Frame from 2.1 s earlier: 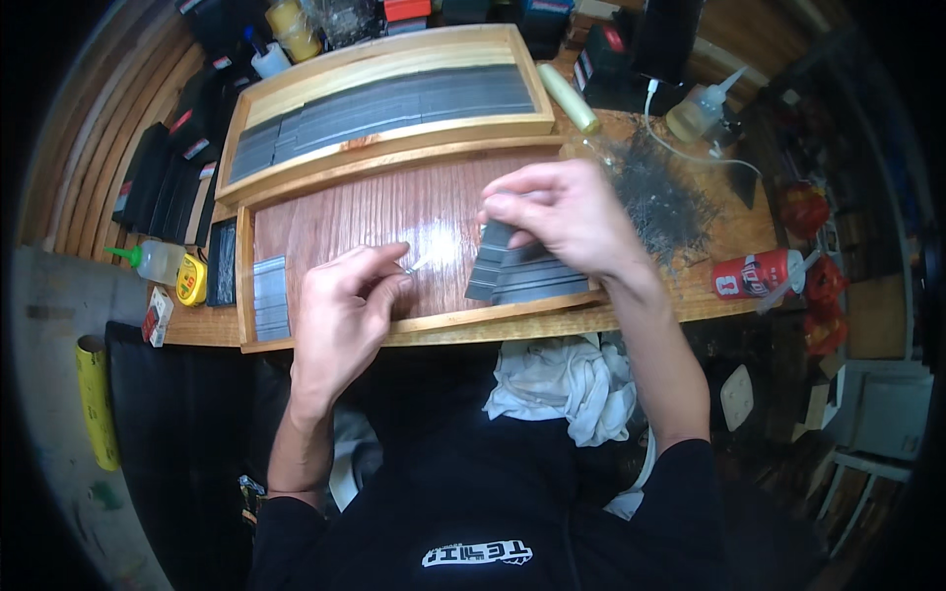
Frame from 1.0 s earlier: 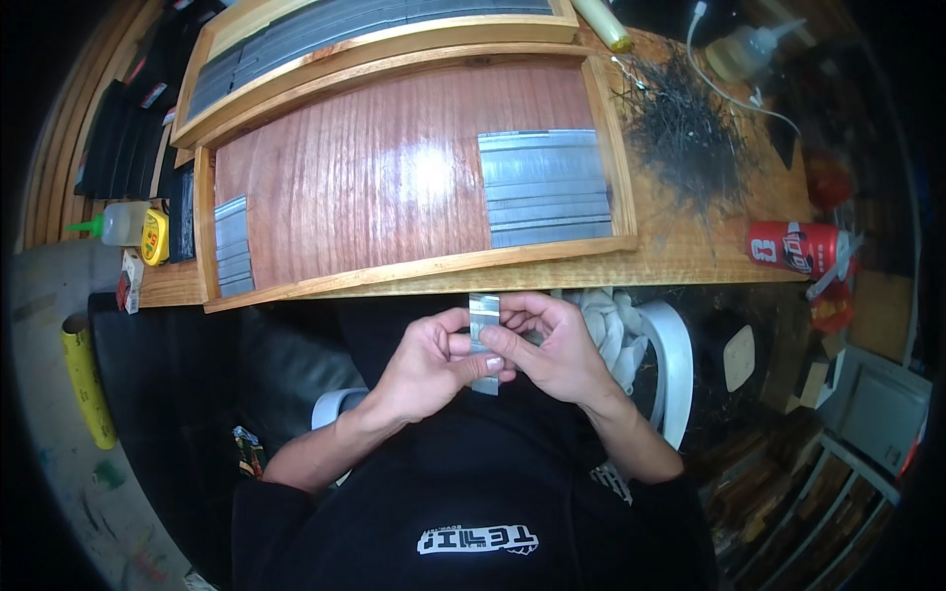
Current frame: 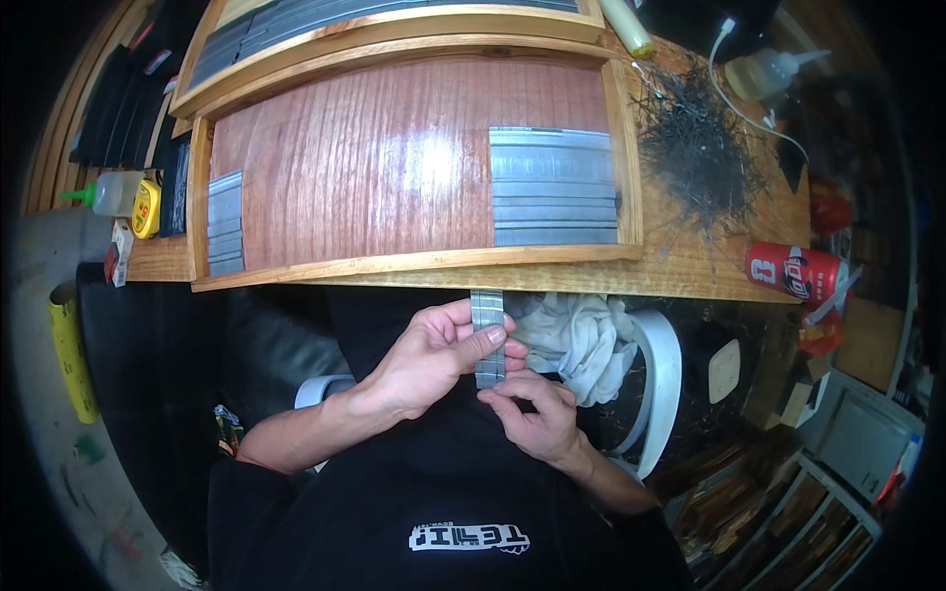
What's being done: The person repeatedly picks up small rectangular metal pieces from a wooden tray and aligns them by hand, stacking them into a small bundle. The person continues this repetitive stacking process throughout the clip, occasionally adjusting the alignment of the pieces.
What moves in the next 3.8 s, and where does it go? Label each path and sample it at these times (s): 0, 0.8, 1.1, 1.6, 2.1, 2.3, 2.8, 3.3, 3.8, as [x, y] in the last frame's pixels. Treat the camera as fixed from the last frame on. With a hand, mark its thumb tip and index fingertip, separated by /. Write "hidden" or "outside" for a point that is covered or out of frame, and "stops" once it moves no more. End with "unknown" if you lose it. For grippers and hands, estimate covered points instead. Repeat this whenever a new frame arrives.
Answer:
bundle of small gray metal pieces: [489, 338] [498, 335] [491, 356] [495, 372] [483, 347] [501, 346] [509, 367] [483, 349] [473, 362]
crumpled white cloth: [576, 340] [576, 340] [576, 340] [576, 340] [543, 337] [544, 331] [567, 335] stops
left hand: [500, 330]/[515, 324] [507, 337]/[516, 321] [502, 355]/[511, 343] [505, 370]/[515, 359] [500, 349]/[493, 343] [513, 354]/[515, 342] [521, 370]/[527, 356] [492, 340]/[502, 330] [476, 353]/[503, 335]
right hand: [481, 397]/[492, 388] [481, 401]/[480, 387] [684, 358]/[602, 335] [659, 341]/[587, 336] [546, 328]/[559, 305] [540, 351]/[544, 330] [527, 317]/[529, 312] [496, 325]/[485, 317] [474, 383]/[475, 345]

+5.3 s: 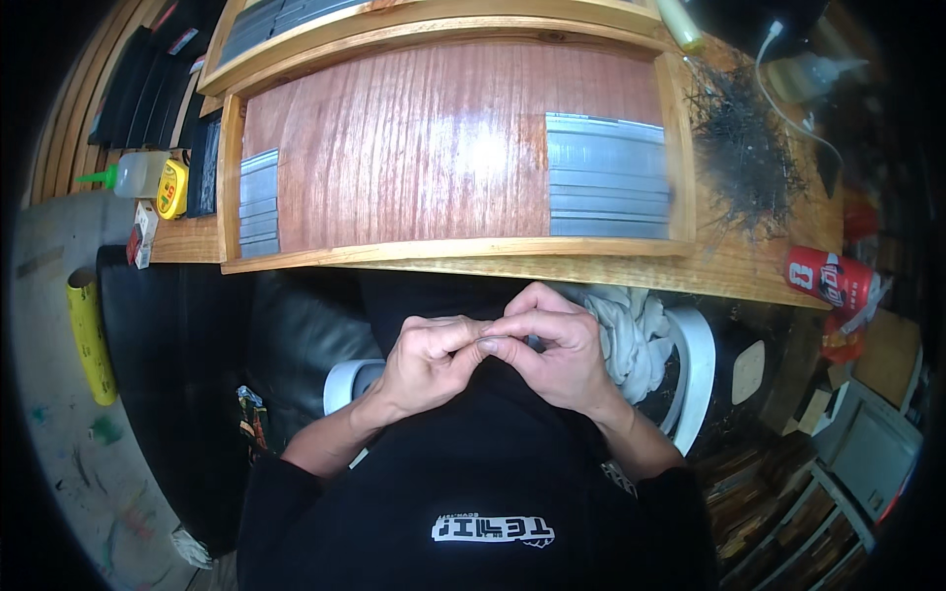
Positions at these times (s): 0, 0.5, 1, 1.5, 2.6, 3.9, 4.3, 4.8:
bundle of small gray metal pieces: [486, 340] [485, 348] [490, 338] [489, 337] [487, 339] [498, 331] [543, 327] [553, 304]
left hand: [493, 345]/[499, 329] [495, 348]/[506, 336] [498, 346]/[510, 337] [496, 344]/[501, 343] [496, 342]/[508, 330] [501, 339]/[509, 313] [538, 341]/[555, 310] [559, 290]/[581, 268]
right hand: [488, 341]/[484, 325] [488, 350]/[486, 336] [488, 348]/[491, 327] [486, 346]/[491, 329] [486, 348]/[489, 331] [614, 324]/[626, 315] [736, 291]/[749, 275] [553, 319]/[554, 294]

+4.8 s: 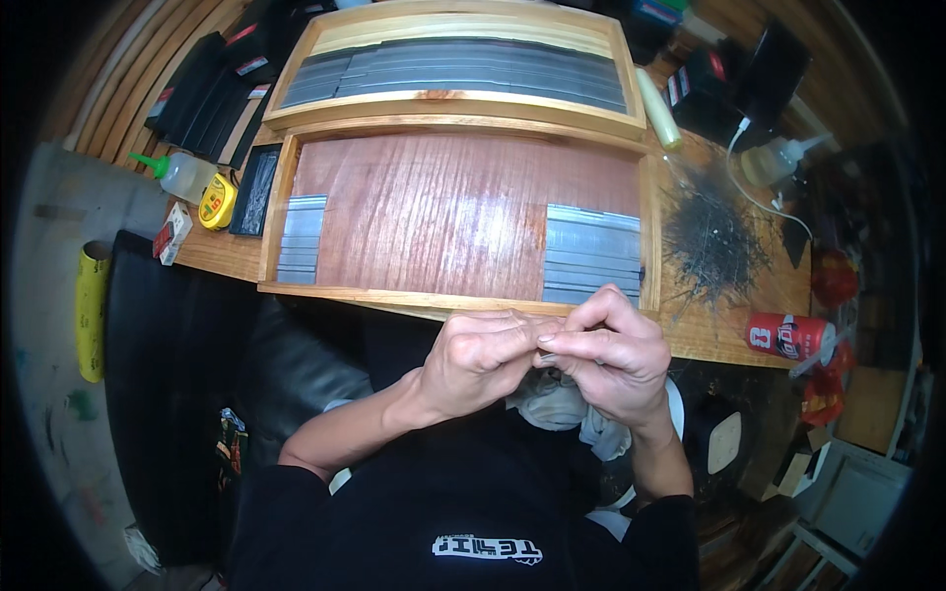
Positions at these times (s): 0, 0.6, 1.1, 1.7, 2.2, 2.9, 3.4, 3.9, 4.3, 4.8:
bundle of small gray metal pieces: [541, 352] [496, 380] [474, 384] [471, 392] [471, 394] [496, 383] [509, 382] [559, 377] [512, 389] [517, 377]
left hand: [546, 343]/[565, 326] [504, 368]/[516, 365] [482, 392]/[487, 383] [481, 395]/[487, 380] [481, 398]/[490, 380] [496, 399]/[501, 384] [510, 397]/[520, 386] [505, 386]/[517, 351] [519, 362]/[534, 355] [529, 373]/[536, 370]
right hand: [540, 363]/[542, 341] [506, 352]/[492, 347] [475, 388]/[475, 372] [477, 398]/[471, 382] [476, 400]/[474, 386] [472, 389]/[490, 373] [507, 422]/[499, 419] [537, 414]/[532, 408] [505, 435]/[500, 428] [497, 431]/[495, 420]

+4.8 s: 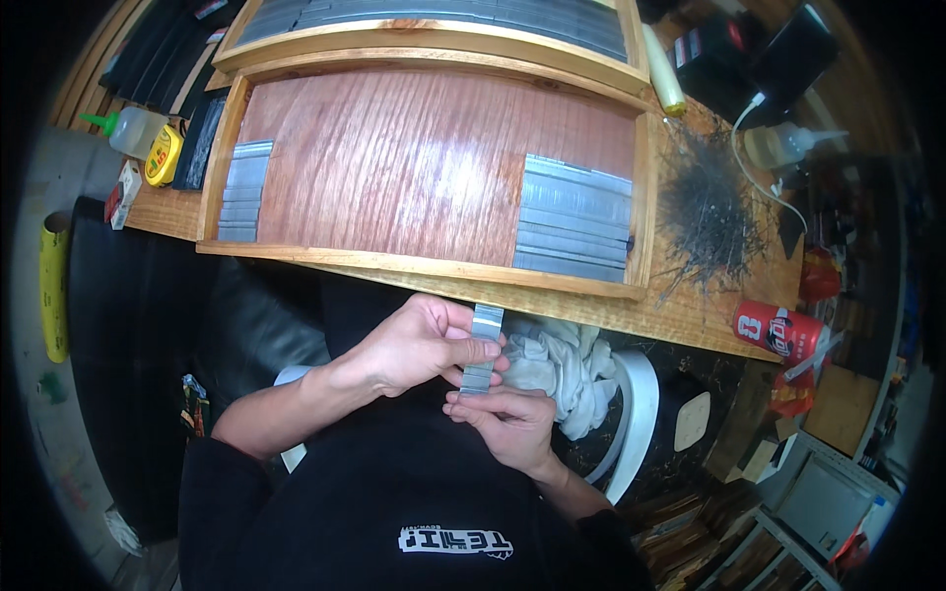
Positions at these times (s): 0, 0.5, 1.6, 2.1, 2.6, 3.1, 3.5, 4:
bundle of small gray metal pieces: [482, 349] [469, 369] [456, 357] [456, 364] [446, 378] [445, 375] [445, 348] [407, 324]
left hand: [496, 346]/[503, 342] [485, 372]/[493, 369] [472, 351]/[488, 345] [469, 360]/[485, 349] [460, 377]/[479, 335] [458, 374]/[472, 347] [454, 344]/[465, 324] [410, 315]/[415, 294]
right hand: [458, 407]/[456, 396] [499, 338]/[485, 346] [479, 340]/[473, 329] [480, 342]/[477, 339] [493, 356]/[498, 347] [487, 360]/[485, 353] [483, 361]/[482, 347] [471, 372]/[476, 358]

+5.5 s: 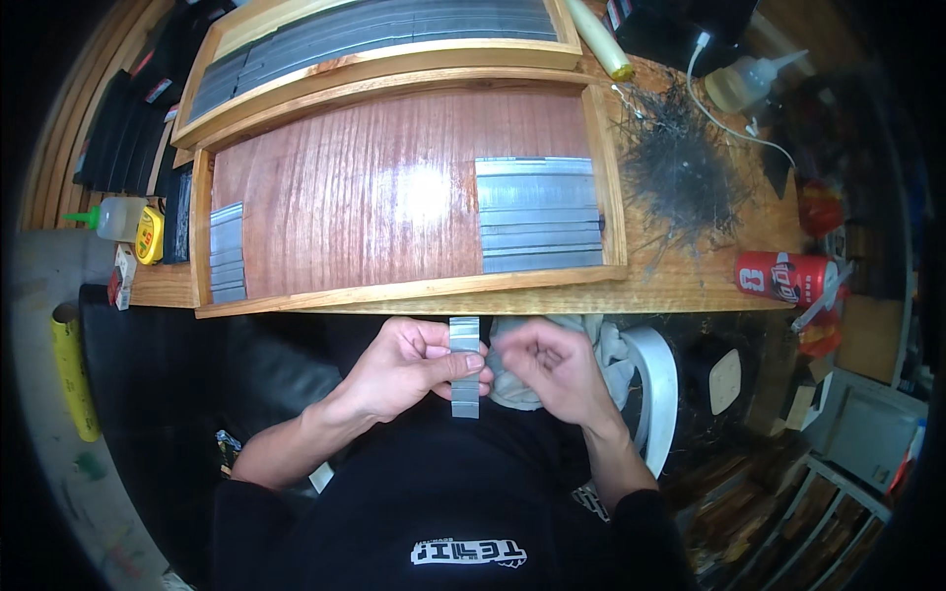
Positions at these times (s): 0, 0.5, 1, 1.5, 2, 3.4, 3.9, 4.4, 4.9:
bundle of small gray metal pieces: [464, 366] [464, 367] [461, 384] [455, 368] [455, 388] [462, 405] [469, 427] [472, 426] [510, 419]
left hand: [476, 361]/[485, 352] [475, 362]/[483, 361] [473, 384]/[483, 368] [464, 361]/[474, 351] [466, 385]/[474, 375] [468, 404]/[480, 387] [475, 427]/[486, 417] [476, 426]/[489, 415] [458, 405]/[467, 391]
right hand: [502, 365]/[494, 348] [463, 342]/[454, 338] [454, 357]/[448, 347] [454, 336]/[445, 344] [451, 363]/[443, 343] [459, 380]/[457, 357] [467, 398]/[464, 397] [473, 397]/[470, 398] [516, 384]/[508, 380]

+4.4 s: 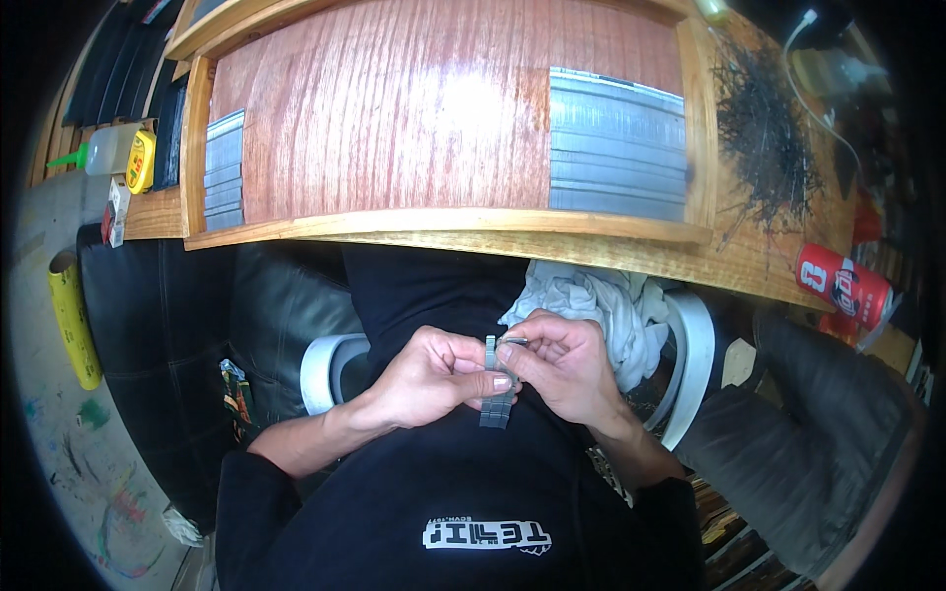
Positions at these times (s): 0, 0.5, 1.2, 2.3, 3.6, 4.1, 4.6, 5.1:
bundle of small gray metal pieces: [498, 381] [544, 380] [498, 370] [489, 312] [472, 312] [468, 314] [477, 341] [478, 352]
left hand: [503, 381]/[517, 370] [486, 357]/[498, 340] [506, 366]/[518, 359] [507, 299]/[519, 295] [487, 299]/[499, 295] [483, 304]/[496, 302] [491, 340]/[501, 335] [490, 350]/[504, 338]
right hand: [504, 349]/[500, 348] [559, 343]/[549, 336] [505, 347]/[498, 337] [500, 271]/[490, 273] [479, 290]/[461, 274] [478, 281]/[465, 277] [478, 311]/[469, 301] [476, 324]/[467, 309]

